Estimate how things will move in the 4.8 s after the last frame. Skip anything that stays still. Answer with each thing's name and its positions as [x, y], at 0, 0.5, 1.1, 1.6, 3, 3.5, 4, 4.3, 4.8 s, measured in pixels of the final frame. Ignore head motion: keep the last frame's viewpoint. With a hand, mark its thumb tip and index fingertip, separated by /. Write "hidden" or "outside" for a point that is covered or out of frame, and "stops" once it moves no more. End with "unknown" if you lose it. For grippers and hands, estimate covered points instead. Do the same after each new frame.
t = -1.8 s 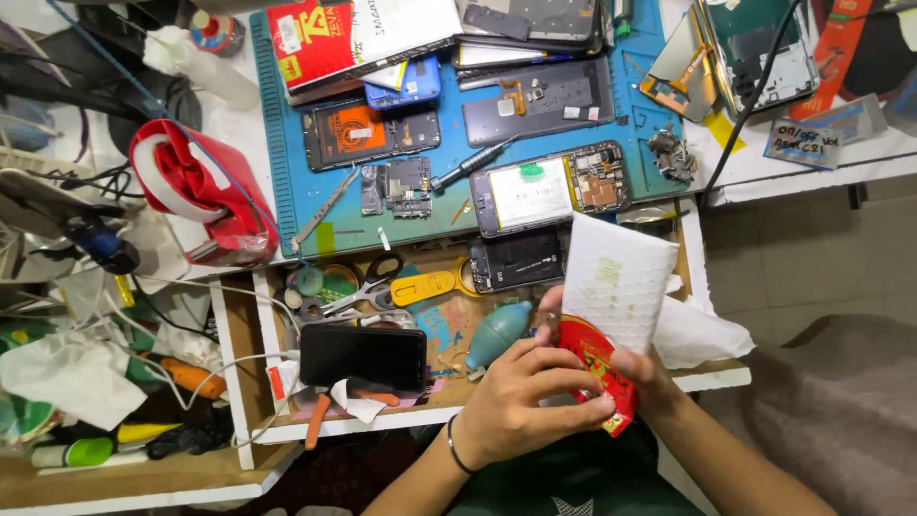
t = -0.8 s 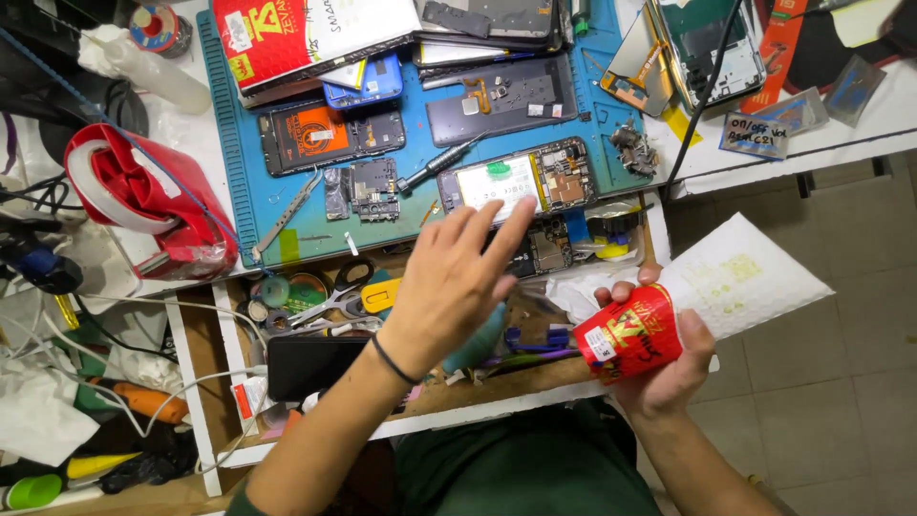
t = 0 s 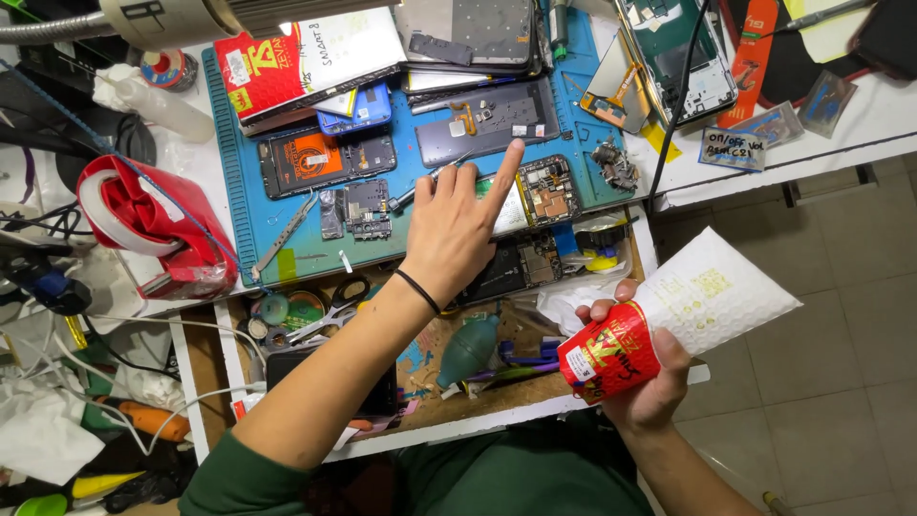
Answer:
red and white bubble-wrap pouch: [671, 315] [669, 315] [692, 308] [623, 227] [571, 209] [582, 207] [589, 211] [606, 204] [647, 197]
opened phone with exposed silver battery: [516, 199] [516, 199] [511, 200] [436, 310] [473, 353] [463, 338] stops
left hand: [471, 223]/[517, 144] [480, 215]/[526, 142] [471, 236]/[486, 186] [435, 381]/[397, 269] [459, 408]/[427, 357] [454, 392]/[420, 344] [463, 387]/[426, 339] [464, 388]/[428, 340] [460, 395]/[424, 348]
right hand: [661, 339]/[624, 302] [655, 339]/[619, 299] [678, 334]/[640, 292] [650, 240]/[580, 214] [625, 197]/[528, 183] [645, 210]/[530, 180] [654, 229]/[528, 190] [672, 227]/[547, 183] [714, 220]/[595, 167]

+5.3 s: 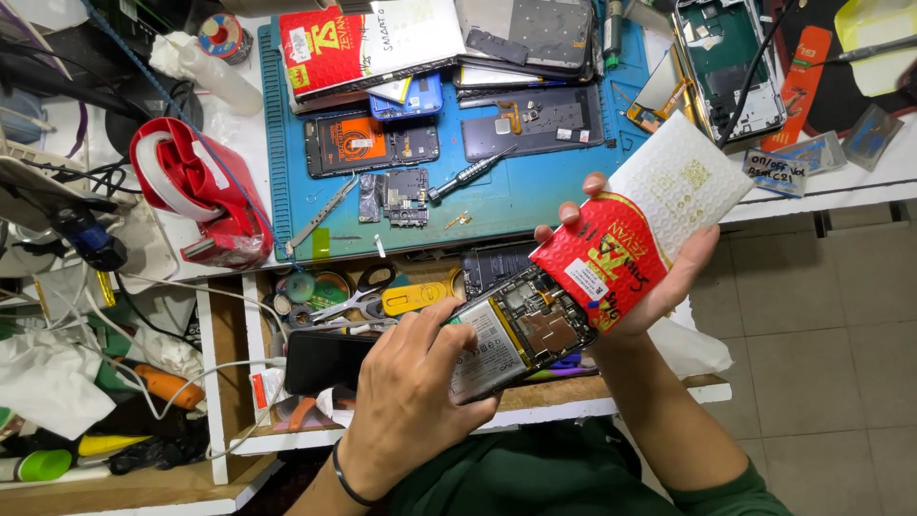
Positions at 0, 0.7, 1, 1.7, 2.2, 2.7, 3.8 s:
red and white bubble-wrap pouch: [643, 219] [665, 229] [658, 230] [641, 246] [602, 260] [608, 246] [616, 236]
opened phone with exposed silver battery: [504, 338] [500, 334] [503, 334] [515, 334] [514, 336] [525, 323] [528, 323]
left hand: [489, 392]/[465, 337] [495, 388]/[467, 332] [492, 387]/[468, 335] [501, 387]/[478, 332] [509, 375]/[483, 324] [525, 379]/[498, 304] [524, 373]/[500, 302]
right hand: [714, 232]/[596, 190] [731, 267]/[604, 205] [721, 262]/[605, 204] [696, 280]/[577, 227] [649, 285]/[537, 249] [659, 264]/[551, 232] [672, 260]/[565, 222]

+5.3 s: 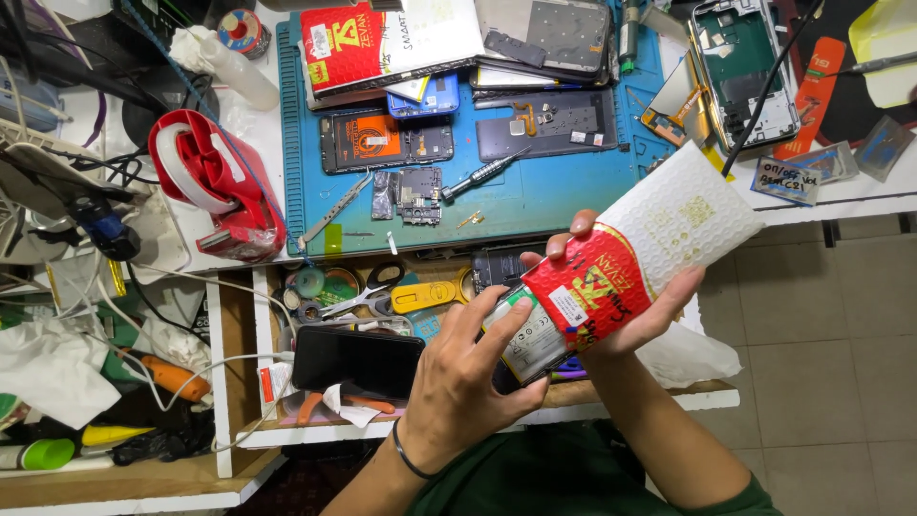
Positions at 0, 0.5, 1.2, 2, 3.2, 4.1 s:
red and white bubble-wrap pouch: [642, 245] [658, 242] [648, 250] [657, 267] [631, 274] [621, 251]
opened phone with exposed silver battery: [552, 325] [557, 323] [556, 327] [553, 340] [537, 346] [530, 336]
left hand: [542, 376]/[524, 303] [541, 377]/[524, 305] [557, 371]/[536, 304] [553, 387]/[532, 319] [557, 375]/[510, 289] [558, 374]/[504, 269]
right hand: [707, 276]/[593, 232] [718, 271]/[612, 226] [693, 287]/[596, 237] [736, 250]/[728, 190] [716, 251]/[685, 197] [648, 256]/[580, 213]

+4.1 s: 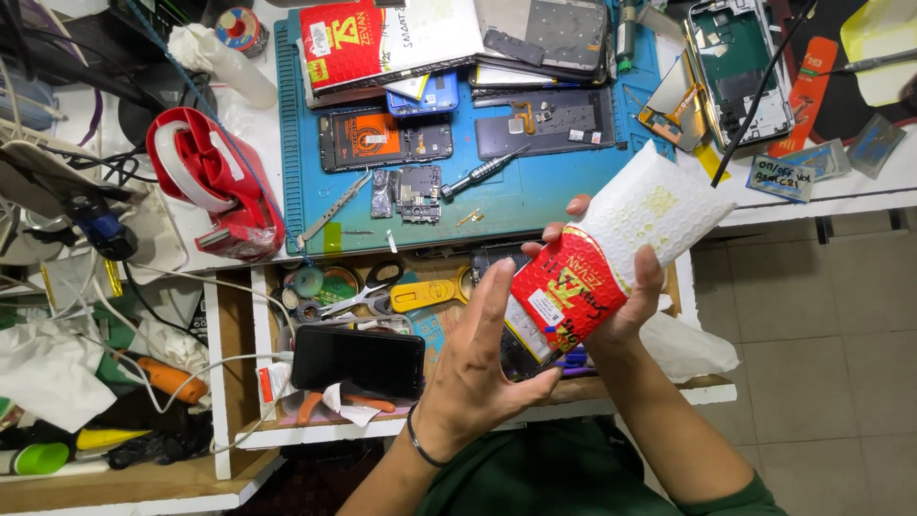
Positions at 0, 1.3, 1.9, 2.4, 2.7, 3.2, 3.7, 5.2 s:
red and white bubble-wrap pouch: [619, 247] [599, 249] [630, 250] [622, 269] [610, 270] [624, 263] [600, 265] [642, 217]
opened phone with exposed silver battery: [530, 333] [531, 357] [537, 348] [555, 369] [547, 367] [540, 358] [528, 359] [541, 309]
left hand: [558, 370]/[504, 266] [544, 368]/[553, 340] [572, 362]/[523, 264] [555, 396]/[544, 318] [545, 400]/[537, 317] [571, 368]/[525, 257] [547, 371]/[514, 262] [542, 353]/[504, 252]
right hand: [645, 251]/[577, 210] [644, 245]/[552, 220] [681, 232]/[657, 159] [676, 235]/[657, 167] [642, 249]/[611, 203] [663, 249]/[659, 167] [643, 236]/[626, 172] [686, 207]/[618, 152]

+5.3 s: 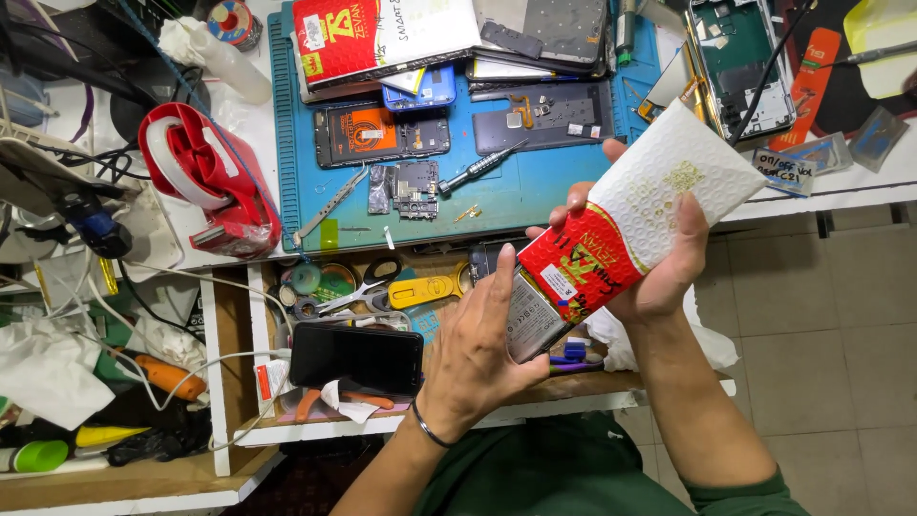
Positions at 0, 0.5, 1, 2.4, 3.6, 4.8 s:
red and white bubble-wrap pouch: [639, 212] [634, 222] [655, 190] [587, 170] [564, 163] [564, 163]
opened phone with exposed silver battery: [540, 305] [543, 314] [531, 309] [528, 316] [525, 310] [571, 187]
left hand: [544, 350]/[503, 247] [548, 351]/[516, 257] [536, 356]/[499, 262] [524, 365]/[482, 284] [519, 361]/[483, 276] [552, 220]/[588, 135]
right hand: [692, 199]/[611, 149] [687, 215]/[607, 165] [715, 183]/[634, 138] [584, 162]/[640, 116] [581, 229]/[534, 241] [620, 272]/[612, 263]

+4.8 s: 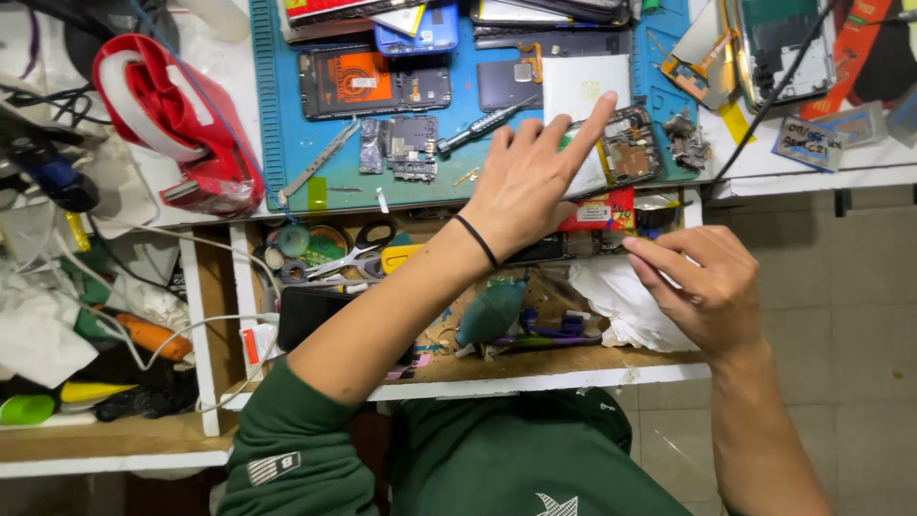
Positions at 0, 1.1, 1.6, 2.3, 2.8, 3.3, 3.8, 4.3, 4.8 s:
left hand: [563, 192]/[612, 99] [145, 182]/[167, 186] [167, 179]/[177, 184] [157, 180]/[170, 182] [162, 203]/[176, 206] [183, 223]/[195, 223] [213, 222]/[214, 231] [192, 207]/[194, 211] [170, 216]/[184, 223]
right hand: [634, 254]/[627, 244] [350, 269]/[353, 268] [235, 211]/[229, 192] [214, 199]/[208, 181] [213, 199]/[201, 179] [212, 197]/[179, 169] [213, 196]/[176, 194] [227, 187]/[167, 132] [228, 189]/[167, 109]

